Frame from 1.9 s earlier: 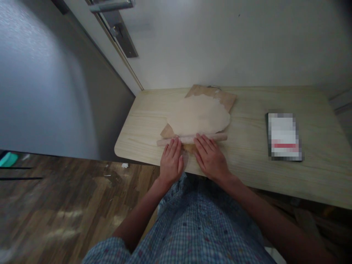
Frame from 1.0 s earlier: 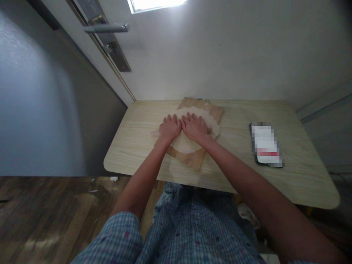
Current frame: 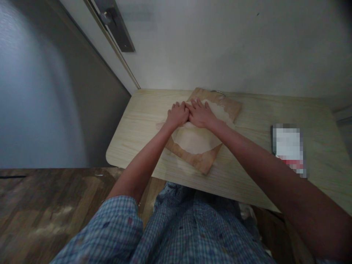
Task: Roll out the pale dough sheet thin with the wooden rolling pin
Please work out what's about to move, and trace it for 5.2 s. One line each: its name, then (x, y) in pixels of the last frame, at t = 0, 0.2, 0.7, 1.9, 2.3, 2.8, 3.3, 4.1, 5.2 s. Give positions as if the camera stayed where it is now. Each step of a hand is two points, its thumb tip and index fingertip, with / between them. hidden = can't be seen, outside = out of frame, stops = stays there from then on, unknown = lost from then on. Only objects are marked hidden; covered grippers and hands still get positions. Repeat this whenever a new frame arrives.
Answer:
wooden rolling pin: (189, 123) (189, 122) (189, 128) (191, 144) (193, 148) (196, 155) (198, 162) (202, 161) (204, 162)
pale dough sheet: (199, 131) (199, 131) (199, 131) (199, 131) (199, 131) (196, 129) (195, 131) (160, 95) (183, 124)
wooden cutting board: (202, 129) (202, 129) (202, 129) (210, 131) (210, 133) (216, 140) stops
left hand: (187, 109)/(185, 105) (185, 108)/(183, 107) (186, 116)/(183, 106) (187, 147)/(186, 135) (191, 152)/(189, 140) (164, 138)/(163, 131) (163, 132)/(160, 132) (169, 52)/(158, 70) unknown
right hand: (188, 113)/(186, 103) (188, 111)/(189, 102) (188, 117)/(188, 106) (191, 148)/(188, 137) (195, 151)/(189, 142) (201, 158)/(195, 151) (204, 162)/(197, 157) (206, 163)/(201, 155) (208, 165)/(203, 158)

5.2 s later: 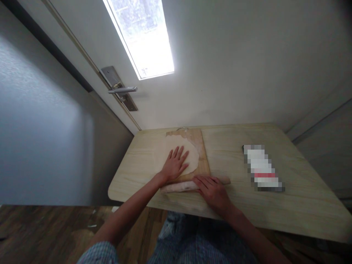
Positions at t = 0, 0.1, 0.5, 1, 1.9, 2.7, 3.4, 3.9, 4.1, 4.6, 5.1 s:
wooden rolling pin: (194, 185) (194, 185) (195, 185) (195, 186) (197, 193) (197, 149) (196, 138) (196, 134) (196, 133) (196, 131) (196, 137)
pale dough sheet: (175, 153) (176, 154) (175, 153) (173, 144) (187, 150) (189, 146) stops
right hand: (198, 186)/(193, 180) (198, 186)/(193, 180) (198, 187)/(193, 181) (198, 187)/(193, 181) (201, 195)/(194, 187) (199, 149)/(197, 140) (198, 130)/(198, 129) (197, 123)/(199, 127) (196, 121)/(199, 125) (194, 120)/(198, 123) (197, 131)/(198, 132)

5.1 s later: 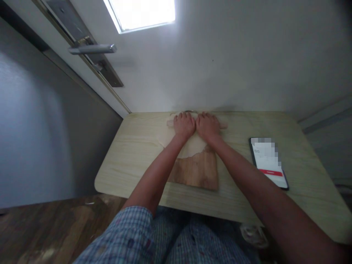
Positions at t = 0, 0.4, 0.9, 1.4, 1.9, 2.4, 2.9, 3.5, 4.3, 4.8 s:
wooden rolling pin: (197, 125) (197, 129) (199, 127) (200, 129) (199, 134) (198, 139) (197, 147) (198, 144) (195, 130) (195, 131)
left hand: (193, 118)/(190, 117) (193, 126)/(189, 124) (190, 119)/(189, 108) (191, 121)/(189, 109) (191, 128)/(189, 118) (190, 141)/(190, 131) (189, 158)/(190, 143) (189, 151)/(188, 138) (188, 126)/(184, 118) (186, 127)/(184, 119)
right hand: (199, 119)/(200, 119) (200, 126)/(199, 124) (207, 119)/(207, 111) (207, 122)/(205, 114) (209, 129)/(205, 122) (211, 140)/(207, 132) (214, 155)/(210, 142) (211, 145)/(207, 136) (199, 124)/(199, 113) unknown

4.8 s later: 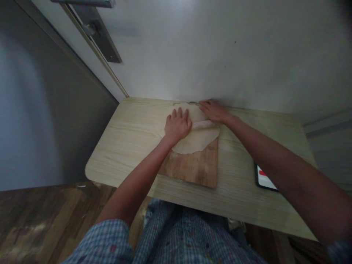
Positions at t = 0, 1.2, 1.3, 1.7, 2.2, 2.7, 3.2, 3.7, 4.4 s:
wooden rolling pin: (199, 125) (200, 130) (200, 131) (200, 136) (200, 138) (200, 143) (199, 148) (199, 150) (196, 145)
left hand: (189, 120)/(187, 110) (193, 126)/(192, 115) (194, 129)/(192, 118) (193, 139)/(191, 127) (195, 147)/(192, 132) (196, 156)/(193, 139) (192, 166)/(192, 150) (185, 164)/(189, 151) (176, 146)/(184, 142)

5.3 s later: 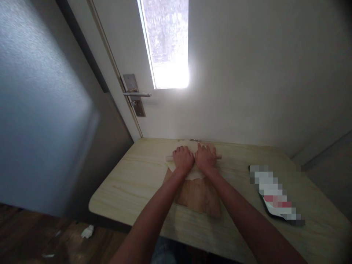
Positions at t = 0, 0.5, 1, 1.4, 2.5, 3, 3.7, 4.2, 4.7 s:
wooden rolling pin: (194, 158) (191, 152) (192, 149) (192, 150) (192, 160) (192, 154) (190, 148) (192, 152) (192, 151)
left hand: (189, 152)/(187, 151) (181, 144)/(178, 145) (180, 139)/(178, 142) (180, 141)/(177, 141) unknown
right hand: (200, 151)/(200, 145) (201, 145)/(202, 144) (200, 140)/(202, 142) (199, 141)/(201, 144) (201, 155)/(201, 154) (200, 146)/(200, 146) (197, 137)/(199, 140) (200, 144)/(200, 146) (199, 143)/(200, 145)

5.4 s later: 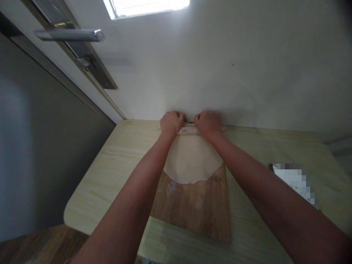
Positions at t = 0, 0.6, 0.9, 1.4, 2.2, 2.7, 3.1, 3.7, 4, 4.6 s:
wooden rolling pin: (190, 131) (193, 138) (195, 145) (193, 139) (192, 129) (193, 140) (192, 137) (193, 134) (193, 141) (197, 158)
left hand: (180, 113)/(176, 118) (181, 131)/(177, 132) (182, 144)/(177, 131) (182, 134)/(178, 128) (182, 118)/(179, 121) (185, 138)/(181, 133) (178, 132)/(176, 130) (180, 125)/(178, 123) (181, 135)/(178, 133) (183, 160)/(181, 150)
right hand: (199, 115)/(201, 118) (202, 131)/(202, 131) (202, 144)/(203, 136) (201, 134)/(202, 130) (196, 120)/(197, 123) (197, 140)/(197, 136) (200, 133)/(199, 127) unknown

